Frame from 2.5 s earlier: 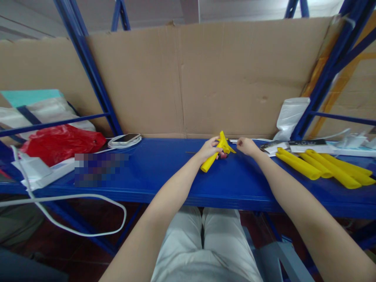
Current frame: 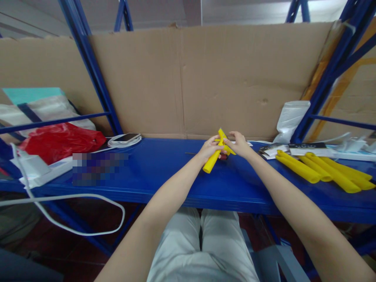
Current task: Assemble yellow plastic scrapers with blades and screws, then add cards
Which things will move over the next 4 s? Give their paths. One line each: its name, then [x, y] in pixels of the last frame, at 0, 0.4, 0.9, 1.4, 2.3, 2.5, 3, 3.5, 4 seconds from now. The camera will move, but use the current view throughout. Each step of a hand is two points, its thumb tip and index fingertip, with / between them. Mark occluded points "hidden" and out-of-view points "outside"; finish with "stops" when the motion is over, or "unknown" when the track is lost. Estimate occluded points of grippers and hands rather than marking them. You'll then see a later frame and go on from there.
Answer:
yellow plastic scraper: [216, 154] [206, 152] [205, 152] [207, 155] [209, 155] [209, 155] [209, 156] [207, 156] [206, 156]
red and black screwdriver: [223, 157] [217, 155] [224, 141] [236, 132] [238, 133] [239, 133] [240, 135] [233, 131] [233, 131]
left hand: [225, 147]/[222, 134] [208, 143]/[202, 135] [207, 142]/[200, 135] [210, 150]/[207, 140] [214, 148]/[210, 139] [214, 148]/[210, 139] [214, 148]/[211, 138] [211, 149]/[207, 140] [210, 149]/[207, 140]
right hand: [223, 139]/[226, 135] [217, 159]/[217, 157] [228, 133]/[229, 136] [248, 119]/[249, 125] [251, 123]/[253, 128] [252, 125]/[254, 129] [252, 127]/[256, 132] [242, 125]/[244, 123] [244, 119]/[245, 123]

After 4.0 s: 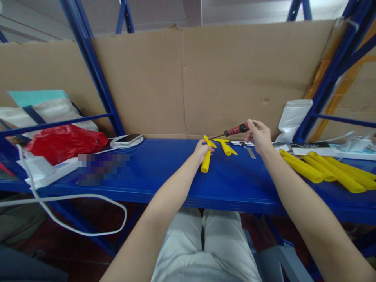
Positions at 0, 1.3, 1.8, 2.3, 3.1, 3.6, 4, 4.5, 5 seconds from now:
right hand: [246, 119]/[247, 122] [252, 116]/[250, 123] [249, 118]/[253, 126] [248, 120]/[252, 126] [250, 119]/[253, 127] [251, 119]/[252, 126] [253, 119]/[256, 127] [251, 120]/[254, 126] [247, 122]/[250, 126]

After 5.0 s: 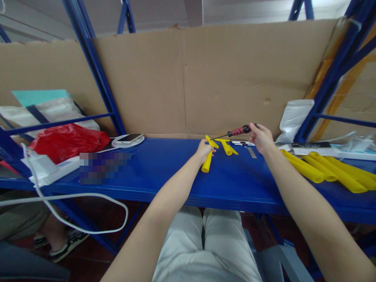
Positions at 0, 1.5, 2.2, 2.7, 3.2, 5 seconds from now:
yellow plastic scraper: [209, 156] [206, 154] [209, 153] [209, 153] [209, 153] [214, 144]
red and black screwdriver: [237, 132] [219, 151] stops
black and white packaging card: [242, 143] [242, 143] [242, 143] [239, 143] [239, 137] [217, 139]
left hand: [213, 149]/[211, 141] [210, 148]/[207, 139] [214, 148]/[214, 141] [215, 148]/[214, 140] [214, 147]/[215, 140] [206, 136]/[205, 131]
right hand: [248, 121]/[251, 126] [226, 150]/[230, 151] [240, 149]/[239, 149] [243, 143]/[247, 144] [244, 141]/[244, 137] [225, 142]/[227, 141]

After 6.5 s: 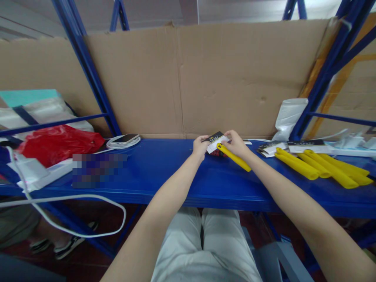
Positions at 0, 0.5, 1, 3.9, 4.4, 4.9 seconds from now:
yellow plastic scraper: [230, 155] [221, 147] [219, 145] [292, 150] [302, 153] [301, 158]
black and white packaging card: [216, 142] [212, 141] [212, 141] [274, 146] [280, 147] [283, 145]
left hand: [211, 143]/[209, 137] [209, 143]/[208, 137] [208, 143]/[208, 136] [215, 148]/[216, 139] stops
right hand: [222, 142]/[223, 136] [217, 149]/[213, 140] [220, 148]/[214, 150] [282, 146]/[279, 149] [293, 151]/[286, 152] [252, 147]/[253, 147]

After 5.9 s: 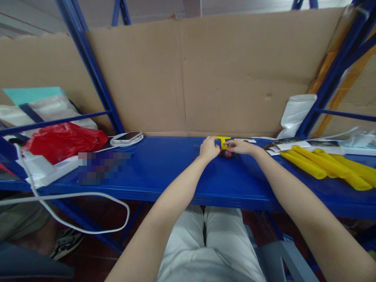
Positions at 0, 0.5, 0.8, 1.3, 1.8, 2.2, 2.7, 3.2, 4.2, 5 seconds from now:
yellow plastic scraper: [223, 143] [223, 141] [219, 140] [215, 139] [226, 131] [233, 131] [237, 131] [232, 130] [211, 144] [212, 146]
left hand: [215, 145]/[217, 140] [216, 146]/[219, 141] [218, 148]/[220, 139] [217, 142]/[218, 136] [223, 140]/[224, 131] [226, 144]/[228, 134] [227, 146]/[229, 136] [221, 144]/[222, 136] [218, 141]/[214, 140] [219, 145]/[216, 144]
right hand: [228, 149]/[222, 145] [228, 142]/[223, 139] [222, 141]/[219, 139] [218, 139]/[216, 138] [227, 129]/[230, 121] [236, 125]/[254, 116] [244, 120]/[262, 111] [240, 122]/[243, 115] [224, 137]/[219, 135] [252, 151]/[255, 152]

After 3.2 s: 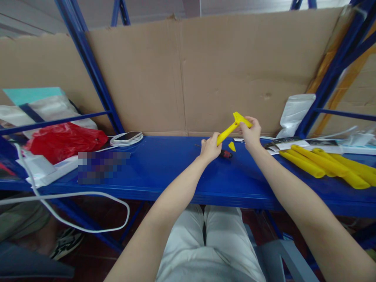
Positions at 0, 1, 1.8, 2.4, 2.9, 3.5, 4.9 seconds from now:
yellow plastic scraper: [231, 129] [210, 144] [211, 146] [211, 147] [211, 146] [212, 147] [215, 149]
thin metal blade: hidden hidden [252, 149] [252, 140] [229, 135] [225, 137] [232, 143]
left hand: [220, 144]/[221, 136] [217, 141]/[214, 140] [219, 144]/[215, 143] [220, 145]/[216, 144] [221, 145]/[217, 144] [220, 144]/[219, 138] [226, 147]/[231, 140]
right hand: [240, 122]/[243, 115] [224, 137]/[218, 134] [251, 151]/[255, 152] [251, 144]/[253, 145] [228, 139]/[237, 141] [224, 140]/[232, 142] [227, 137]/[228, 140]

